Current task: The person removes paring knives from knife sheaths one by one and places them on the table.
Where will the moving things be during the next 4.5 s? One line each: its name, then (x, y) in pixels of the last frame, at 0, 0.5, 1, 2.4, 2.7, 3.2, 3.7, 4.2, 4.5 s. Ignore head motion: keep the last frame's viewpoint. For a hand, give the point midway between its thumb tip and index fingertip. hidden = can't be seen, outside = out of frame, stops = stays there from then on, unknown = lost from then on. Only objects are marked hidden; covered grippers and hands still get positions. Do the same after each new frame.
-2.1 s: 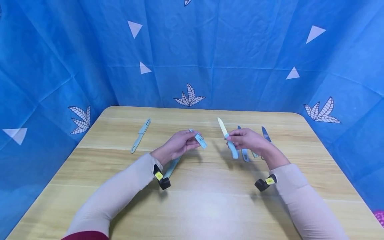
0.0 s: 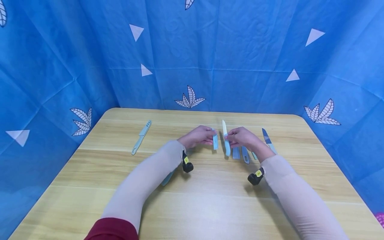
small blue knife sheath: (215, 139) (218, 144) (219, 147) stops
left hand: (215, 134) (218, 139) (219, 143) (214, 141) (213, 141) (208, 139) (201, 142) (194, 147) (189, 151)
right hand: (223, 138) (223, 141) (223, 142) (226, 141) (226, 141) (226, 140) (223, 141) (213, 146) (209, 149)

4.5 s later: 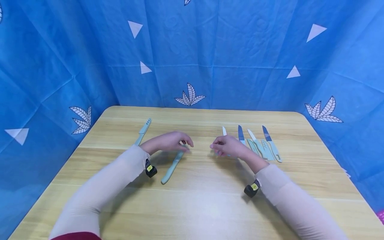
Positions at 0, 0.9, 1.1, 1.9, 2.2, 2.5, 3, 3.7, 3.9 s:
white-bladed knife with green handle: (174, 165) (172, 164) (173, 164) (177, 166) (180, 165) (182, 165) (185, 160) (190, 150) (192, 147)
left hand: (188, 150) (177, 161) (177, 161) (172, 158) (173, 159) (173, 160) (175, 160) (177, 154) (178, 151)
right hand: (209, 148) (189, 159) (185, 162) (180, 168) (179, 171) (181, 172) (187, 167) (191, 156) (192, 154)

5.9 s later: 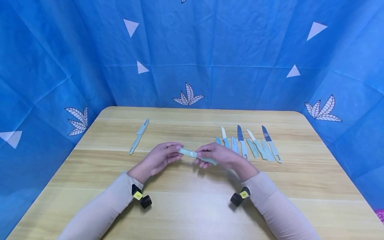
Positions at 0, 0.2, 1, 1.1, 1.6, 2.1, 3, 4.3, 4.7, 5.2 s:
right hand: (193, 156) (193, 156) (192, 158) (192, 159) (194, 161) (195, 161) (196, 162) (197, 161) (199, 161) (201, 160)

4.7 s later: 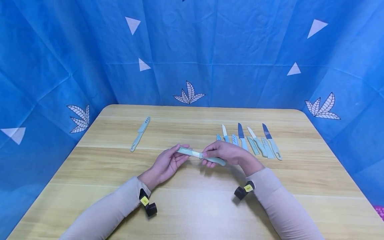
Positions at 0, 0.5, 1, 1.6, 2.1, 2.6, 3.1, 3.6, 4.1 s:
white-bladed knife with green handle: (203, 156) (204, 156) (205, 155) (208, 154) (211, 152) (214, 149) (217, 143) (218, 137) (216, 135)
small green knife sheath: (185, 151) (184, 150) (183, 149) (182, 148) (181, 146) (180, 145) (183, 144) (186, 141) (190, 137)
left hand: (180, 145) (179, 145) (178, 144) (177, 143) (176, 141) (177, 140) (181, 141) (183, 138) (188, 133)
right hand: (200, 158) (202, 157) (203, 157) (206, 156) (209, 154) (212, 151) (213, 144) (215, 138) (212, 135)

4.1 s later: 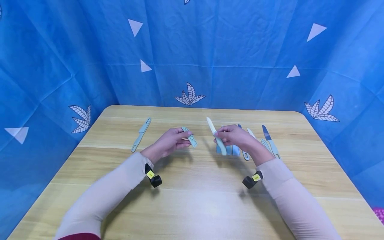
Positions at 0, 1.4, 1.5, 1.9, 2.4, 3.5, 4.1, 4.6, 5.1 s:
small green knife sheath: (190, 137) (197, 137) (198, 137) (200, 137) (201, 139) (205, 143) stops
left hand: (188, 134) (195, 135) (196, 135) (197, 136) (199, 137) (202, 140) stops

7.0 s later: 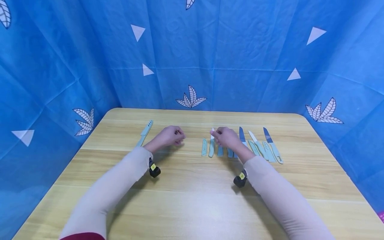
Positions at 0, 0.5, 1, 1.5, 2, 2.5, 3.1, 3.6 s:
sheathed mint knife with slotted handle: (143, 137) (143, 137) (143, 137) (142, 136) (142, 135) (146, 136) (151, 137) (157, 139)
left hand: (182, 137) (167, 134) (153, 130) (145, 128) (144, 132) (148, 132) (153, 133) (157, 134)
right hand: (211, 136) (205, 136) (197, 136) (193, 137) (187, 139) (183, 141) (172, 144) (170, 145)

